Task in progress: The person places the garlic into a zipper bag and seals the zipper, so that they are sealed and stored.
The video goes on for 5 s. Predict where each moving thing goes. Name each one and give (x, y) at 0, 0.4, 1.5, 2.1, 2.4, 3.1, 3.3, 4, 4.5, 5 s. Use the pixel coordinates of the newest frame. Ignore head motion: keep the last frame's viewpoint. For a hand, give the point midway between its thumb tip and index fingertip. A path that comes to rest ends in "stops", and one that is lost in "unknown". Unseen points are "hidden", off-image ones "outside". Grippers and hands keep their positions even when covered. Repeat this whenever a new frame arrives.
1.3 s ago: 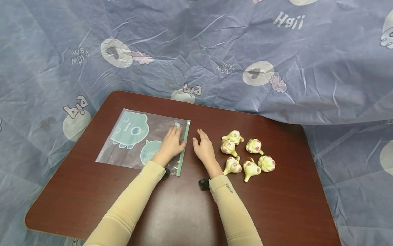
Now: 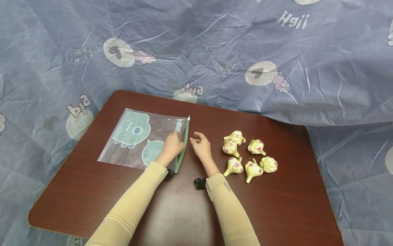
clear zipper bag with teal cartoon print: (146, 141) (148, 141) (156, 140) (161, 140) (162, 140) (163, 140) (162, 141) (162, 140) (163, 139) (165, 138)
left hand: (185, 139) (187, 137) (177, 133) (162, 129) (162, 131) (184, 137) (187, 137) (184, 135) (178, 133) (187, 131)
right hand: (197, 135) (194, 133) (198, 139) (206, 141) (208, 143) (208, 142) (207, 140) (203, 145) (204, 146) (203, 143)

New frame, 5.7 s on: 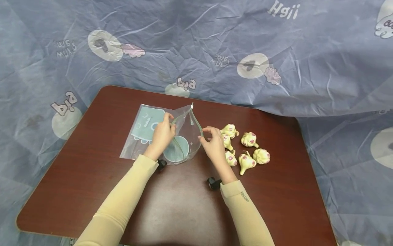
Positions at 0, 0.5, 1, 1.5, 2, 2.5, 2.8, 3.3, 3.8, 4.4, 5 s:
garlic bulb: (262, 156) (262, 156) (262, 156) (262, 156) (262, 156) (263, 155) (263, 156) (266, 147) (249, 132) (209, 129) (195, 131)
right hand: (205, 134) (234, 136) (276, 146) (278, 151) (270, 151) (268, 151) (270, 152) (271, 143) (254, 129) (213, 126) (197, 128)

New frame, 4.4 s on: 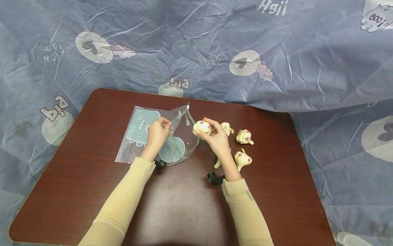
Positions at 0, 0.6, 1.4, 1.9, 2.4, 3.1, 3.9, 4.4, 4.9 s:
garlic bulb: (202, 128) (188, 131) (181, 136) stops
right hand: (206, 125) (190, 128) (184, 134) (186, 135) (191, 131) (202, 128) (242, 127) (257, 134) (259, 141)

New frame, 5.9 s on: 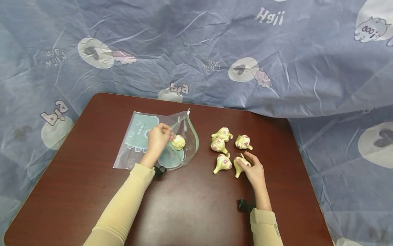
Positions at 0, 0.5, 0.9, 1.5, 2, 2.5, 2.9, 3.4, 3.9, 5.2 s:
garlic bulb: (241, 164) (241, 164) (242, 164) (244, 160) (239, 150) (231, 142) (222, 137) (209, 134) (194, 137) (185, 144)
right hand: (246, 156) (245, 159) (245, 161) (248, 156) (242, 146) (234, 139) (225, 134) (212, 131) (196, 136) (188, 144)

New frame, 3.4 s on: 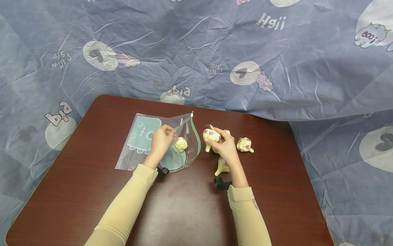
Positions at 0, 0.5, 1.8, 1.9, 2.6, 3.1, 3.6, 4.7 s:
garlic bulb: (211, 136) (195, 139) (187, 146) (187, 147) (185, 149) stops
right hand: (214, 133) (198, 137) (189, 146) (189, 147) (185, 149) (190, 144) (196, 140) (224, 135)

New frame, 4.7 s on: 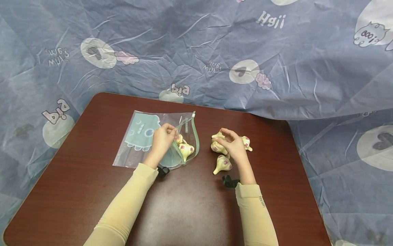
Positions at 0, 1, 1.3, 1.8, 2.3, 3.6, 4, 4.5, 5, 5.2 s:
garlic bulb: (246, 142) (246, 142) (246, 142) (242, 142) (243, 142) (243, 135) (237, 129) (219, 127) (196, 130) (190, 131)
right hand: (223, 133) (249, 134) (251, 136) (251, 139) (248, 141) (247, 133) (241, 128) (223, 126) (199, 129) (193, 130)

